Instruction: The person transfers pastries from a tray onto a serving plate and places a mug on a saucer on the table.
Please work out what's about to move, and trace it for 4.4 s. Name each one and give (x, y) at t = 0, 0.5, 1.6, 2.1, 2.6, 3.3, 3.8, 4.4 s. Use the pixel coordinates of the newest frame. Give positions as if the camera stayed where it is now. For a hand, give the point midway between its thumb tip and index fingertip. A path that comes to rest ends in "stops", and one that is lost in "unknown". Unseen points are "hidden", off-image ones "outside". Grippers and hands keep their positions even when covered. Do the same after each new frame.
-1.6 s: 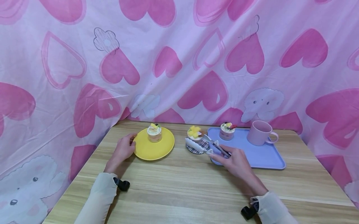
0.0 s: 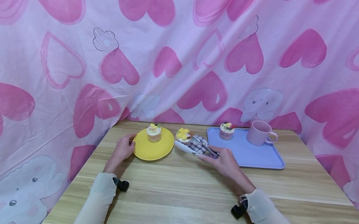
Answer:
metal tongs with white tips: (199, 148) (196, 147) (187, 147) (186, 147) (182, 149) (180, 150) (181, 150) (183, 151)
cupcake with yellow fruit topping: (183, 137) (180, 135) (171, 137) (170, 136) (166, 138) (163, 140) (161, 142) (160, 142)
right hand: (204, 152) (201, 151) (191, 150) (189, 151) (185, 152) (183, 154) (185, 155) (188, 156)

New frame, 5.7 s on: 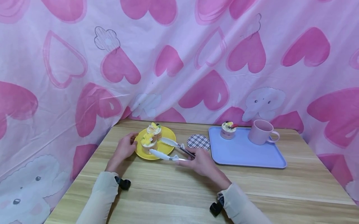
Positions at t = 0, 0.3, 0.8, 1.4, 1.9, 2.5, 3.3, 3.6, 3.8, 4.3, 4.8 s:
metal tongs with white tips: (177, 152) (185, 151) (198, 144) (217, 140) (232, 138) (240, 136) (243, 137) (243, 139) stops
right hand: (180, 156) (186, 156) (201, 147) (219, 146) (233, 142) (242, 144) (245, 145) (246, 148) (245, 149) (245, 146) (245, 146)

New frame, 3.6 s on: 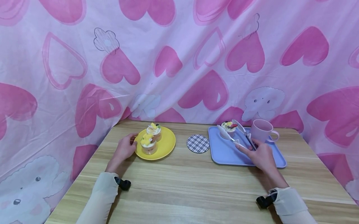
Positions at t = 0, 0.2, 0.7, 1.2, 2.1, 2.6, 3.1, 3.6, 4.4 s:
metal tongs with white tips: (242, 139) (242, 140) (242, 141) (241, 141) (240, 141) (236, 141) (233, 141) (228, 141) (221, 143)
cupcake with strawberry topping: (228, 129) (228, 129) (228, 129) (228, 129) (227, 129) (223, 129) (220, 129) (215, 129) (207, 131)
right hand: (245, 147) (245, 149) (245, 146) (245, 145) (244, 145) (240, 144) (238, 144) (233, 144) (226, 147)

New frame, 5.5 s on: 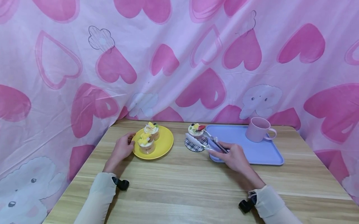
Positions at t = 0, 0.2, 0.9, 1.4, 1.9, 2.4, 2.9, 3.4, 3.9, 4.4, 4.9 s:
metal tongs with white tips: (211, 144) (209, 144) (202, 146) (194, 145) (188, 145) (184, 146) (180, 145) (179, 145) (180, 147) (184, 147) (180, 148)
cupcake with strawberry topping: (196, 132) (195, 132) (187, 134) (180, 134) (173, 134) (169, 135) (166, 135) (165, 136) (162, 136) stops
right hand: (214, 148) (213, 148) (205, 149) (198, 148) (191, 149) (186, 149) (183, 148) (182, 149) (184, 150) (188, 151) (184, 152)

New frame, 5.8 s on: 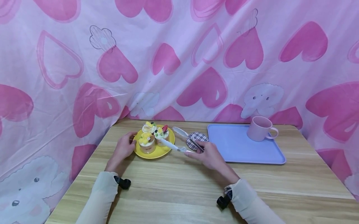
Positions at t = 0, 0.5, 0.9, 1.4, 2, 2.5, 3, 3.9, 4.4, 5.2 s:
metal tongs with white tips: (186, 144) (190, 142) (191, 140) (197, 141) (206, 143) (212, 143) (217, 144) (227, 147) (234, 149) (252, 154)
right hand: (189, 148) (192, 146) (195, 144) (200, 145) (208, 146) (214, 147) (220, 147) (231, 151) (237, 152) (256, 158)

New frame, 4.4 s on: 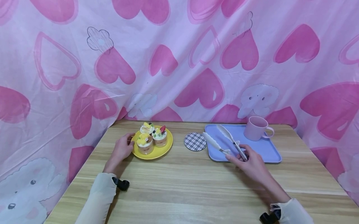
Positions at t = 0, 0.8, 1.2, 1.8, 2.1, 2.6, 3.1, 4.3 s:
metal tongs with white tips: (232, 148) (249, 153) (259, 158) (265, 162) (266, 164) (266, 166) stops
left hand: (133, 138) (133, 138) (133, 138) (133, 138) (133, 138) (133, 137) (130, 130) (178, 131)
right hand: (234, 151) (253, 157) (265, 162) (269, 167) (270, 172) (270, 166) (275, 155) (272, 127)

